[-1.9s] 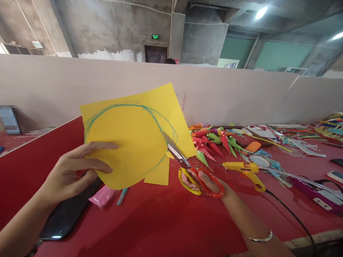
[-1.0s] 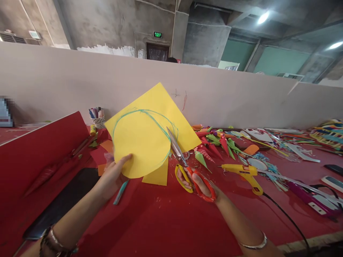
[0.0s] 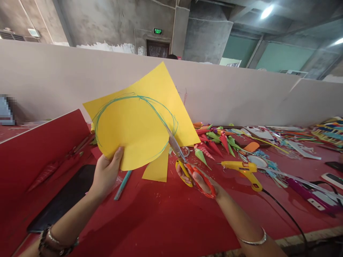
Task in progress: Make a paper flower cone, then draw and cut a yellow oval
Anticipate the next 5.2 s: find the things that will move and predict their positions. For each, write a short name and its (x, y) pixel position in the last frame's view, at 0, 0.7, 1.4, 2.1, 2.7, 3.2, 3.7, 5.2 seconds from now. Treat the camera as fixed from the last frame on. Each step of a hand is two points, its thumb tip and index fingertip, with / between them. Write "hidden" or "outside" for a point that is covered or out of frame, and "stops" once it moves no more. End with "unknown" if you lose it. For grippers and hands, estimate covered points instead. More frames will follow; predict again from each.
yellow paper oval: (132, 133) (135, 134) (134, 134) (133, 134) (132, 136) (126, 135) (121, 135) (140, 148)
yellow paper sheet (outer part): (171, 100) (174, 106) (175, 109) (176, 112) (175, 105) (174, 105) (172, 100) (183, 115)
left hand: (124, 149)/(126, 148) (128, 152)/(124, 164) unknown
right hand: (193, 173)/(181, 174) (191, 166)/(184, 178) (188, 169)/(183, 174) (187, 165)/(186, 179) (187, 173)/(179, 175) (190, 175)/(179, 179) (191, 182)/(174, 175) (190, 167)/(180, 176)

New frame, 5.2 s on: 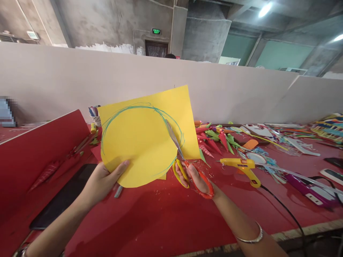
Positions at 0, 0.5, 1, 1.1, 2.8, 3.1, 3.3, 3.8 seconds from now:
yellow paper oval: (139, 146) (138, 146) (133, 142) (132, 141) (134, 147) (135, 146) (135, 147) (133, 149)
yellow paper sheet (outer part): (181, 113) (178, 114) (178, 116) (177, 113) (182, 126) (182, 125) (182, 127) (181, 132)
left hand: (129, 164)/(120, 180) (129, 160)/(120, 173) (119, 152)/(121, 154) (118, 153)/(119, 158) (119, 156)/(116, 165) (121, 154)/(118, 164) unknown

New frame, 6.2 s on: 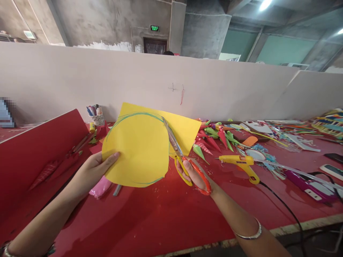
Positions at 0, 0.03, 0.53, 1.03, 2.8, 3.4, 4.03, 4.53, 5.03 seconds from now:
scissors with red and yellow handles: (183, 157) (183, 157) (181, 158) (182, 158) hidden (182, 162) (182, 162) (181, 162) (178, 166)
yellow paper oval: (135, 149) (135, 149) (131, 148) (130, 149) (122, 155) (120, 158) (118, 167) (118, 168) (114, 182)
yellow paper sheet (outer part): (183, 130) (183, 130) (174, 133) (174, 136) (168, 137) (163, 136) (160, 141) (158, 141) (158, 149)

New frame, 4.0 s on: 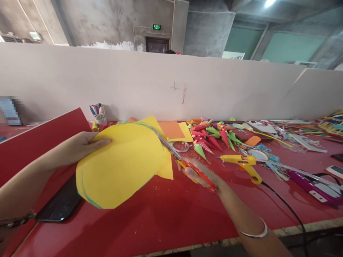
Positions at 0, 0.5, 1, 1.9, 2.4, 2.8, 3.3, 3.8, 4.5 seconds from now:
scissors with red and yellow handles: (182, 160) (182, 160) (179, 164) (178, 165) (178, 166) (178, 165) (176, 168) (178, 162) (183, 157)
yellow paper oval: (119, 164) (119, 166) (115, 179) (110, 184) (109, 189) (109, 191) (109, 193) (114, 187) (113, 176)
yellow paper sheet (outer part): (161, 139) (159, 139) (159, 147) (157, 150) (157, 149) (157, 149) (156, 150) (150, 159) (150, 159)
left hand: (113, 143)/(116, 144) (114, 145)/(115, 151) (114, 151)/(109, 159) (113, 154)/(107, 163) (112, 155)/(106, 160) unknown
right hand: (183, 170)/(182, 172) (181, 168)/(191, 172) (179, 177)/(185, 175) (179, 182)/(185, 174) (178, 180)/(186, 177) (177, 183)/(185, 176) (174, 181)/(184, 177) (176, 170)/(187, 171) (179, 162)/(189, 163)

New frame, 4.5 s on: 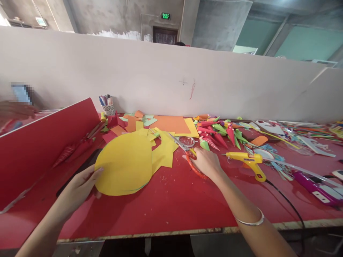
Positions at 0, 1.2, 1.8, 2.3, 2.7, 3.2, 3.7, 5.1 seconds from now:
scissors with red and yellow handles: (189, 151) (201, 159) stops
yellow paper oval: (124, 163) (156, 184) (161, 192) (161, 191) (160, 187) (157, 189) stops
left hand: (107, 169)/(109, 171) (134, 202)/(129, 174) (148, 197)/(144, 199) (142, 189)/(142, 183) (160, 217)/(171, 195) (129, 246)/(146, 209) outside/(132, 217) (125, 165)/(132, 148)
right hand: (185, 156)/(195, 157) (184, 196)/(172, 198) (176, 186)/(182, 195) (175, 179)/(181, 188) (175, 178)/(181, 186) (176, 178)/(180, 178) (166, 237)/(166, 197) (168, 129)/(168, 127)

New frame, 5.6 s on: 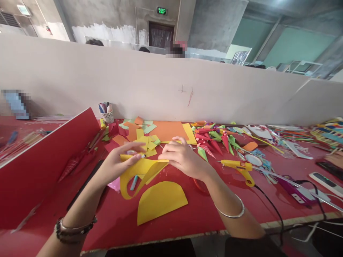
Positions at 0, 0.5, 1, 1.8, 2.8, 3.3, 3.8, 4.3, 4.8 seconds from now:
yellow paper sheet (outer part): (147, 167) (151, 143) (161, 150) (156, 141) (170, 131) (188, 119) (189, 119) (183, 123) (173, 123)
left hand: (142, 154)/(142, 144) (139, 131)/(138, 131) (162, 136)/(161, 120) (146, 128)/(146, 131) (129, 128)/(123, 138) (157, 133)/(154, 124) (168, 144)/(161, 130) (164, 143)/(163, 134) (159, 139)/(159, 131)
right hand: (167, 157)/(159, 162) (167, 139)/(162, 142) (160, 139)/(160, 140) (158, 138)/(159, 132) (175, 124)/(174, 130) (198, 117)/(194, 125) (200, 118)/(195, 124) (193, 119)/(190, 127) (176, 123)/(173, 122)

